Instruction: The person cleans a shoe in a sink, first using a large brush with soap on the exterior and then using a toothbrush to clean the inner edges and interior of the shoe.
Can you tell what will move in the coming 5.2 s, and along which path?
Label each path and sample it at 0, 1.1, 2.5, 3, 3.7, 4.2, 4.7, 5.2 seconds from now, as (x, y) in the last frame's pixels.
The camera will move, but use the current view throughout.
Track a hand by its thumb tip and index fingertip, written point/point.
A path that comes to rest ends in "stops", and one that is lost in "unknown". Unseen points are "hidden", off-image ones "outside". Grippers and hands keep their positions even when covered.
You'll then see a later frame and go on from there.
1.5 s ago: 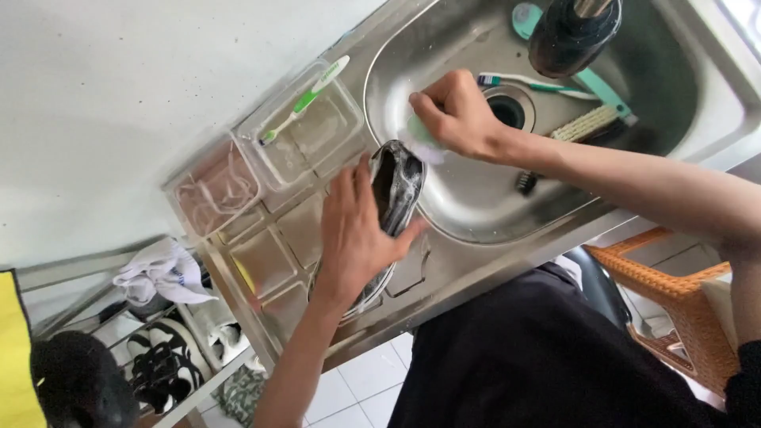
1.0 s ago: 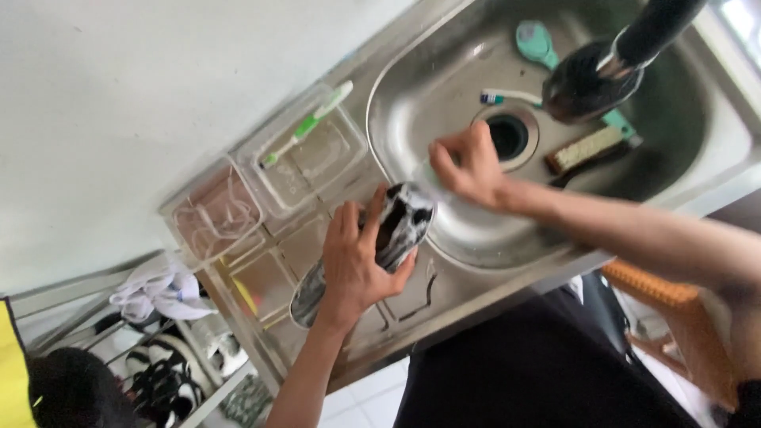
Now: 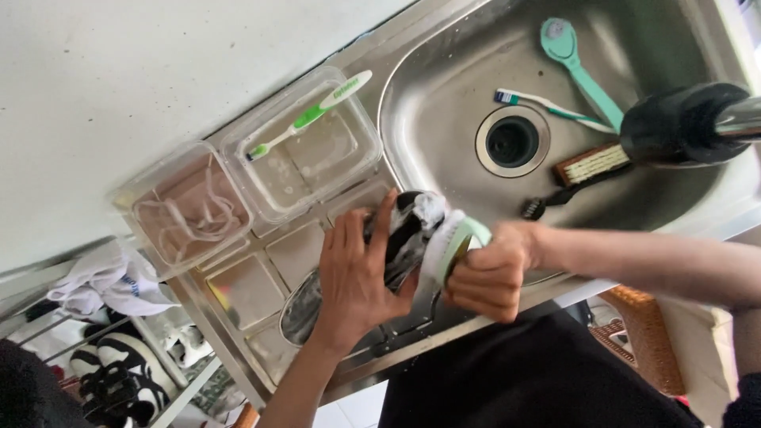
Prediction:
black canvas sneaker: (363, 267) (357, 269) (355, 273) (349, 275) (357, 281) (366, 320) stops
pale green scrub brush with white bristles: (452, 250) (464, 205) (442, 238) (462, 192) (472, 197) (450, 250) (451, 258) (461, 281)
left hand: (417, 270)/(394, 191) (408, 277)/(387, 194) (410, 277)/(384, 197) (412, 277)/(382, 201) (409, 291)/(403, 233) (413, 297)/(422, 273) (398, 308)/(424, 279) (413, 307)/(425, 285)
right hand: (449, 286)/(458, 284) (453, 204)/(456, 230) (436, 269)/(452, 267) (457, 232)/(461, 221) (454, 171)/(495, 198) (430, 244)/(480, 247) (450, 284)/(475, 274) (458, 223)/(487, 221)

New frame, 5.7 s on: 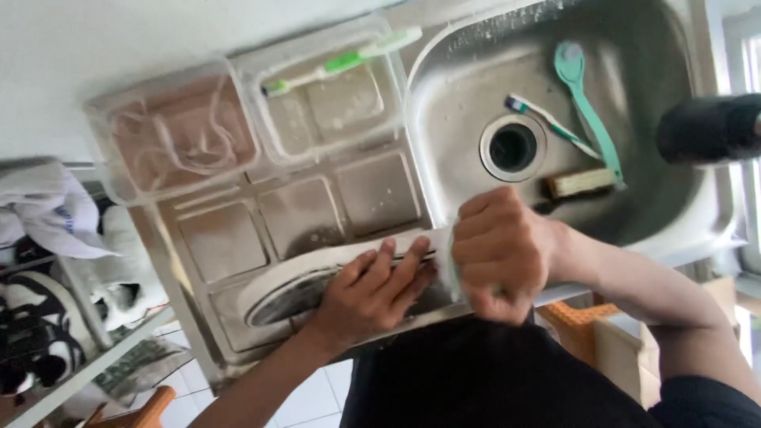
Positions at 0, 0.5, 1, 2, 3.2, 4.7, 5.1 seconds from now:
black canvas sneaker: (357, 281) (367, 268) (367, 260) (355, 276) (391, 246) (406, 240) (410, 242)
pale green scrub brush with white bristles: (455, 259) (475, 228) (466, 221) (441, 251) (457, 211) (460, 214) (465, 233)
left hand: (426, 278)/(438, 259) (421, 271)/(444, 254) (415, 271)/(439, 251) (425, 287)/(420, 278) (434, 274)/(456, 258) (423, 266)/(464, 248) (431, 269)/(457, 263)
right hand: (467, 299)/(494, 289) (513, 293)/(505, 276) (461, 229)/(492, 226) (481, 302)/(460, 294) (437, 186)/(466, 206) (444, 188)/(481, 198) (444, 213)/(484, 220)

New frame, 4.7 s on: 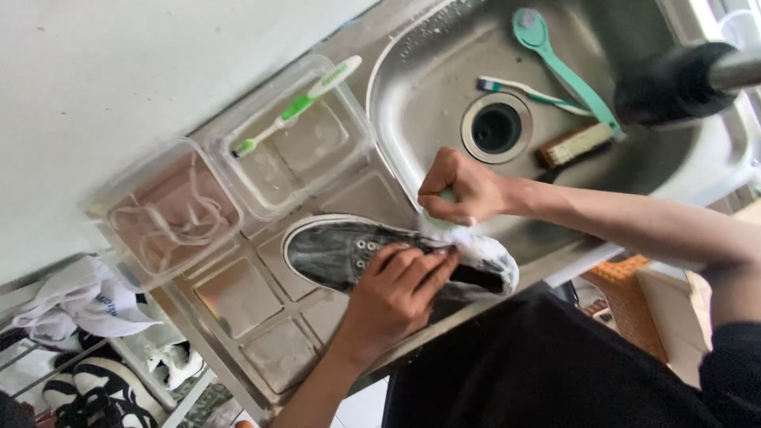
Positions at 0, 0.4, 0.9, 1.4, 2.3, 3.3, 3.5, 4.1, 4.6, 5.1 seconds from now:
black canvas sneaker: (401, 257) (405, 258) (403, 261) (399, 258) (403, 271) (386, 304) (388, 301) (388, 313) (388, 324) (380, 319)
pale green scrub brush with white bristles: (445, 221) (452, 242) (455, 249) (440, 241) (429, 231) (446, 291) (423, 209) (435, 302) (416, 364) (431, 301)
left hand: (423, 278)/(459, 252) (432, 279)/(456, 267) (426, 288)/(454, 266) (433, 278)/(448, 265) (335, 263)/(270, 231) (404, 371)/(371, 395) (387, 394)/(394, 395) (389, 400)/(392, 400) (396, 386)/(381, 387) (371, 394)/(366, 373)
right hand: (423, 199)/(461, 200) (424, 229)/(468, 223) (424, 227)/(466, 215) (421, 237)/(454, 236) (408, 255)/(437, 236) (415, 286)/(438, 295) (413, 193)/(461, 217) (446, 351)/(468, 354) (432, 414)/(490, 391) (418, 286)/(451, 306)

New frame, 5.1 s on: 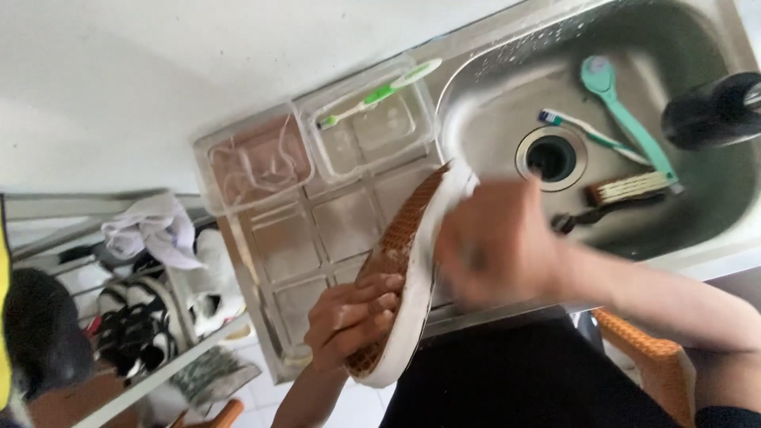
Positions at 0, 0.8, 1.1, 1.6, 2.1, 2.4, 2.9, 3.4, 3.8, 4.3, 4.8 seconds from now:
black canvas sneaker: (407, 271) (418, 274) (420, 278) (408, 275) (360, 278) (413, 261) (400, 257) (408, 270) (407, 254) (399, 260) (387, 267)
pale green scrub brush with white bristles: (458, 247) (457, 210) (478, 175) (465, 269) (475, 243) (464, 237) (477, 238) (481, 221) (466, 215) (461, 193) (463, 204)
left hand: (384, 332)/(384, 313) (406, 340)/(403, 336) (406, 348)/(405, 337) (379, 334)/(379, 303) (345, 223)/(338, 161) (401, 170)/(422, 138) (429, 160)/(456, 152) (443, 201)/(460, 176) (443, 303)/(395, 232) (407, 308)/(402, 248) (387, 307)/(399, 249)
right hand: (449, 230)/(474, 257) (440, 227)/(448, 226) (477, 147)/(510, 173) (451, 274)/(487, 292) (501, 236)/(522, 271) (436, 288)/(471, 280) (458, 288)/(485, 276) (476, 266)/(495, 258) (456, 230)/(471, 249) (427, 200)/(458, 219) (455, 217)/(486, 229)

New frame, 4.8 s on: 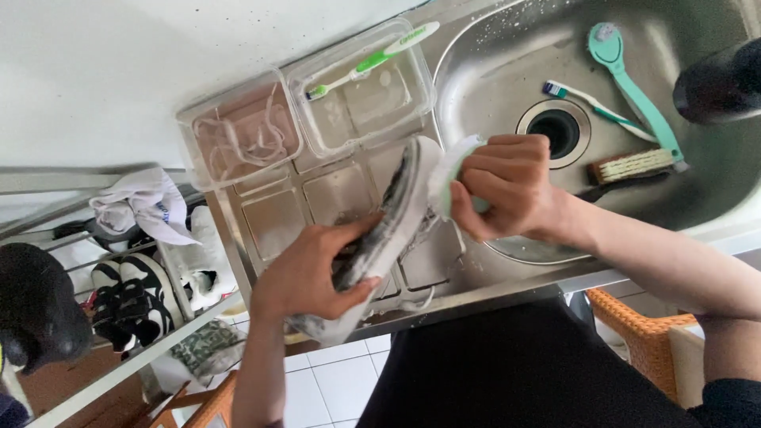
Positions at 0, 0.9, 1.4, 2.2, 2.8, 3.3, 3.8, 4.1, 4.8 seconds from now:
black canvas sneaker: (378, 244) (371, 243) (381, 245) (383, 237) (387, 235) (391, 242) (390, 243) (373, 233) (388, 215)
pale green scrub brush with white bristles: (458, 178) (422, 209) (450, 204) (421, 189) (404, 237) (425, 230) (437, 194) (453, 205) (474, 153)
left hand: (378, 285)/(391, 225) (376, 262)/(387, 224) (386, 238)/(390, 222) (396, 254)/(373, 221) (389, 285)/(373, 236) (388, 280)/(374, 248) (387, 284)/(381, 246) (355, 267)/(362, 237) (427, 213)/(404, 210)
right hand: (448, 193)/(481, 206) (413, 230)/(433, 266) (437, 233)/(467, 242) (412, 214)/(453, 232) (390, 258)/(412, 280) (434, 232)/(444, 252) (426, 204)/(455, 214) (439, 228)/(490, 228) (461, 130)/(490, 152)

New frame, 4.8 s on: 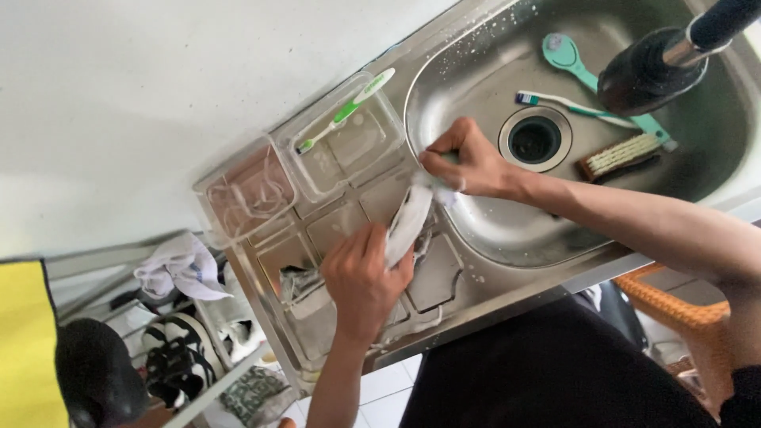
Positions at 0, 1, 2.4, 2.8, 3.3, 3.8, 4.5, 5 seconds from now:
black canvas sneaker: (375, 247) (346, 297) (346, 313) (347, 307) (370, 312) (417, 321) (415, 200) (414, 284)
pale green scrub brush with white bristles: (441, 178) (434, 259) (390, 232) (389, 217) (399, 253) (411, 209) (483, 181) (481, 176)
left hand: (412, 239)/(388, 241) (367, 313)/(328, 314) (344, 319)/(327, 324) (334, 326)/(324, 321) (340, 332)/(343, 337) (404, 335)/(395, 346) (329, 203)/(370, 164) (308, 309)/(405, 279)
right hand: (425, 161)/(456, 175) (447, 222)/(460, 251) (394, 231)/(423, 244) (392, 219)/(410, 236) (411, 283)/(435, 281) (416, 184)/(450, 211) (502, 140)/(541, 170) (503, 144)/(539, 173)

